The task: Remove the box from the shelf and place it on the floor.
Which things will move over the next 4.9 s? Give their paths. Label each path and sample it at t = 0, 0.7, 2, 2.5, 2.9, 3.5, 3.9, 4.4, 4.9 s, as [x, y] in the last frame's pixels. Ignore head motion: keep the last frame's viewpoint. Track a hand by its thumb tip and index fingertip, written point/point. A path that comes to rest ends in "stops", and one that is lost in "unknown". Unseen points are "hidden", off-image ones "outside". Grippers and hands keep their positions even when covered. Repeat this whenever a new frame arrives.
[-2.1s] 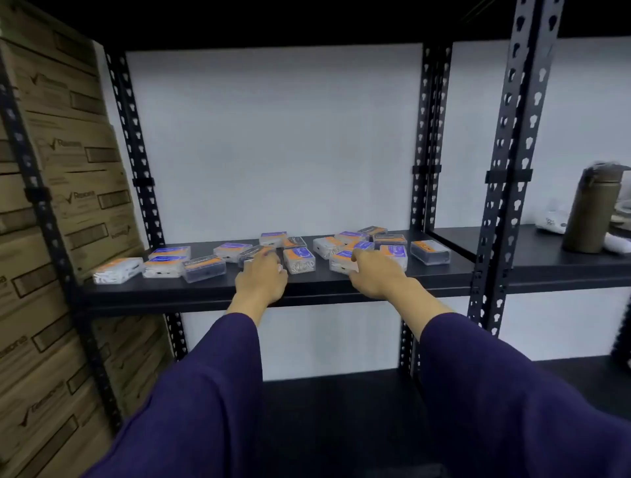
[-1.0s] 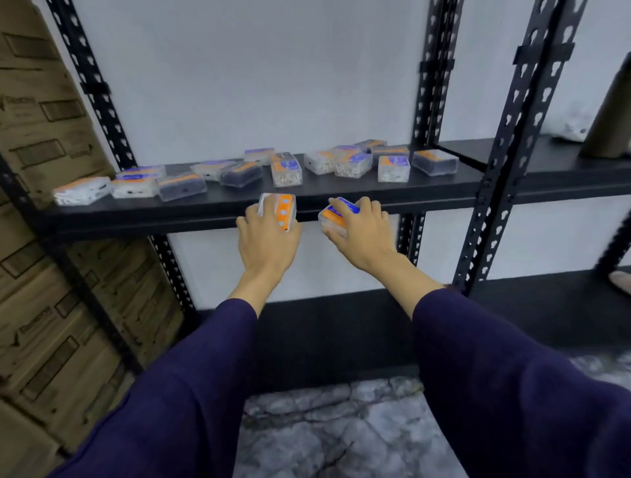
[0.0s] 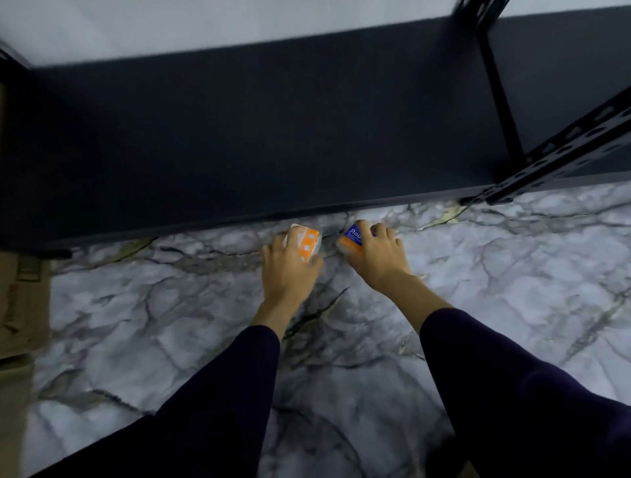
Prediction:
clear box with blue and orange label: [353, 239] [350, 254] hidden hidden hidden hidden hidden [361, 260] [361, 260]
clear box with blue and orange label: hidden hidden hidden hidden hidden hidden hidden [567, 254] [407, 253]
left hand: [314, 255]/[296, 226] [317, 271]/[307, 244] unknown
right hand: [347, 254]/[361, 223] [351, 272]/[359, 243] unknown

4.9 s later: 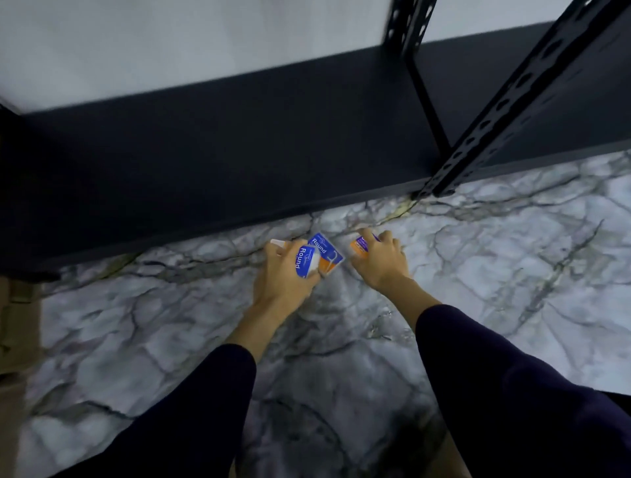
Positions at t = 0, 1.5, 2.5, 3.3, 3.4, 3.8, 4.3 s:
clear box with blue and orange label: [304, 260] [319, 253] stops
clear box with blue and orange label: [364, 243] [427, 423] stops

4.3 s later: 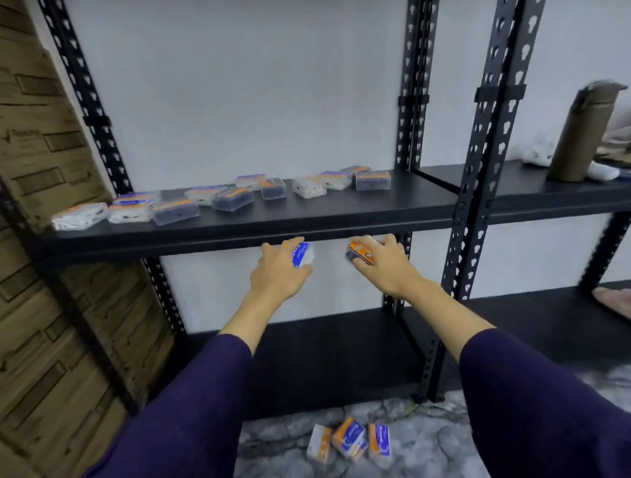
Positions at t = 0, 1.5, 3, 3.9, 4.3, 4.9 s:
clear box with blue and orange label: [301, 254] [319, 434] hidden hidden hidden [321, 439]
dark box with black and orange label: [362, 252] [377, 436] hidden hidden hidden [364, 444]
dark box with black and orange label: [175, 211] [175, 211] [175, 211] [195, 208] [202, 208] [254, 264]
dark box with black and orange label: [233, 199] [233, 199] [233, 199] [241, 207] [244, 209] [317, 259]
left hand: [308, 264]/[301, 238] [325, 444]/[317, 418] [173, 211]/[171, 204] [197, 209]/[187, 199] [210, 210]/[202, 198] [266, 265]/[256, 246]
right hand: [357, 258]/[352, 238] [373, 437]/[375, 421] [221, 209]/[223, 205] [224, 201]/[238, 197] [226, 211]/[232, 199] [294, 273]/[301, 247]

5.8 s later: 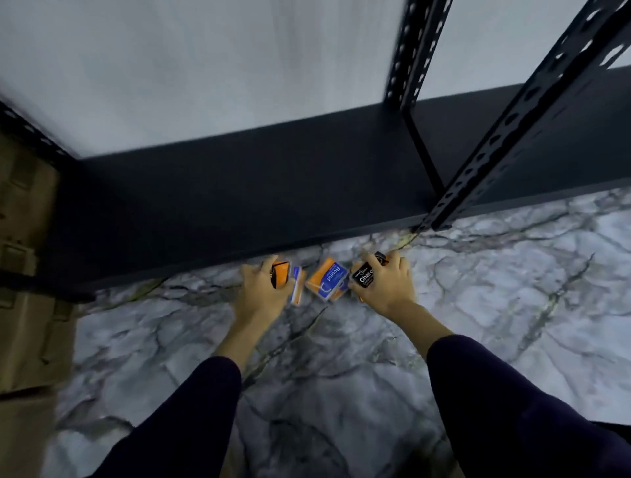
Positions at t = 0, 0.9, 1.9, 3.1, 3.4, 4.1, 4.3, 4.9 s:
dark box with black and orange label: [280, 274] [286, 274] hidden hidden hidden [273, 316] [273, 316] hidden
clear box with white and orange label: hidden hidden hidden hidden hidden [200, 111] [255, 221] [277, 268]
dark box with black and orange label: outside outside outside hidden hidden [385, 134] [344, 229] [319, 259]
left hand: [291, 276]/[273, 253] [286, 257]/[274, 242] unknown

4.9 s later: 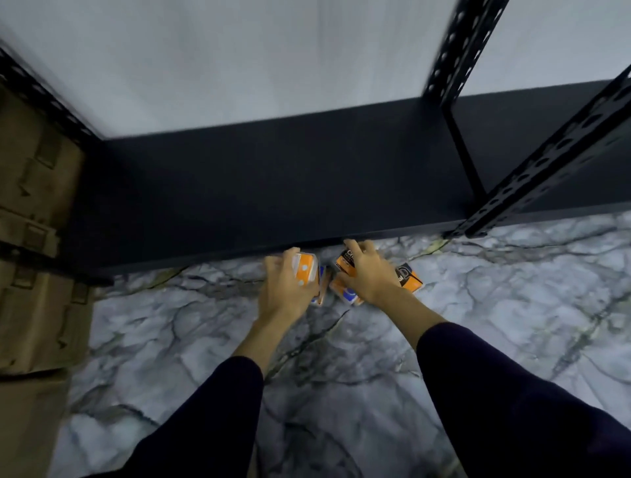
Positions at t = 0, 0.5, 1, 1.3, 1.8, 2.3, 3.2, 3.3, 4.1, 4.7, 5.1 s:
dark box with black and orange label: [348, 261] [348, 269] [357, 281] stops
clear box with blue and orange label: hidden hidden hidden hidden hidden hidden hidden hidden hidden [309, 234] [307, 264]
dark box with black and orange label: hidden hidden hidden hidden hidden hidden hidden hidden hidden [407, 230] [376, 262]
left hand: [316, 280]/[298, 248] [319, 283]/[306, 242] [261, 204]/[256, 197] unknown
right hand: [337, 272]/[347, 239] [337, 281]/[355, 248] [350, 189]/[352, 182] unknown

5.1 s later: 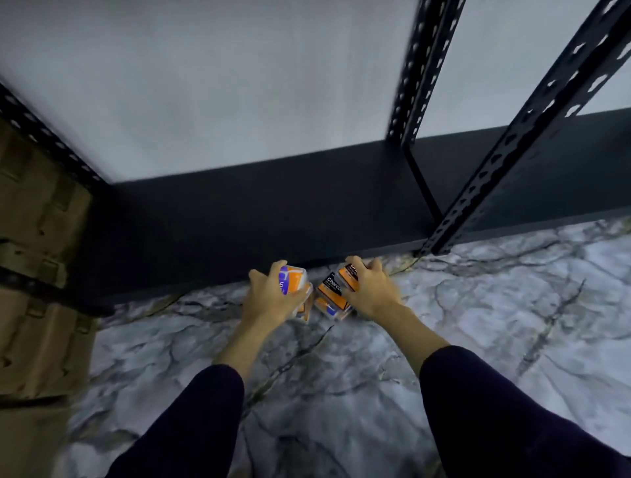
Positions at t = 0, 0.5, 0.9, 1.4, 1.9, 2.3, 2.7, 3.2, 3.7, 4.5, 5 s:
clear box with blue and orange label: [291, 280] [290, 283] [291, 289] [287, 316] stops
dark box with black and orange label: [350, 276] [337, 282] [339, 287] [355, 318] stops
clear box with blue and orange label: outside outside outside outside outside outside outside outside outside outside [326, 239]
dark box with black and orange label: outside outside outside outside outside outside outside outside outside outside [401, 254]
left hand: [308, 286]/[282, 260] [305, 289]/[277, 265] [292, 263]/[277, 251] [311, 67]/[308, 74] unknown
right hand: [343, 286]/[349, 258] [326, 288]/[344, 267] [349, 271]/[354, 259] [407, 77]/[405, 76] unknown

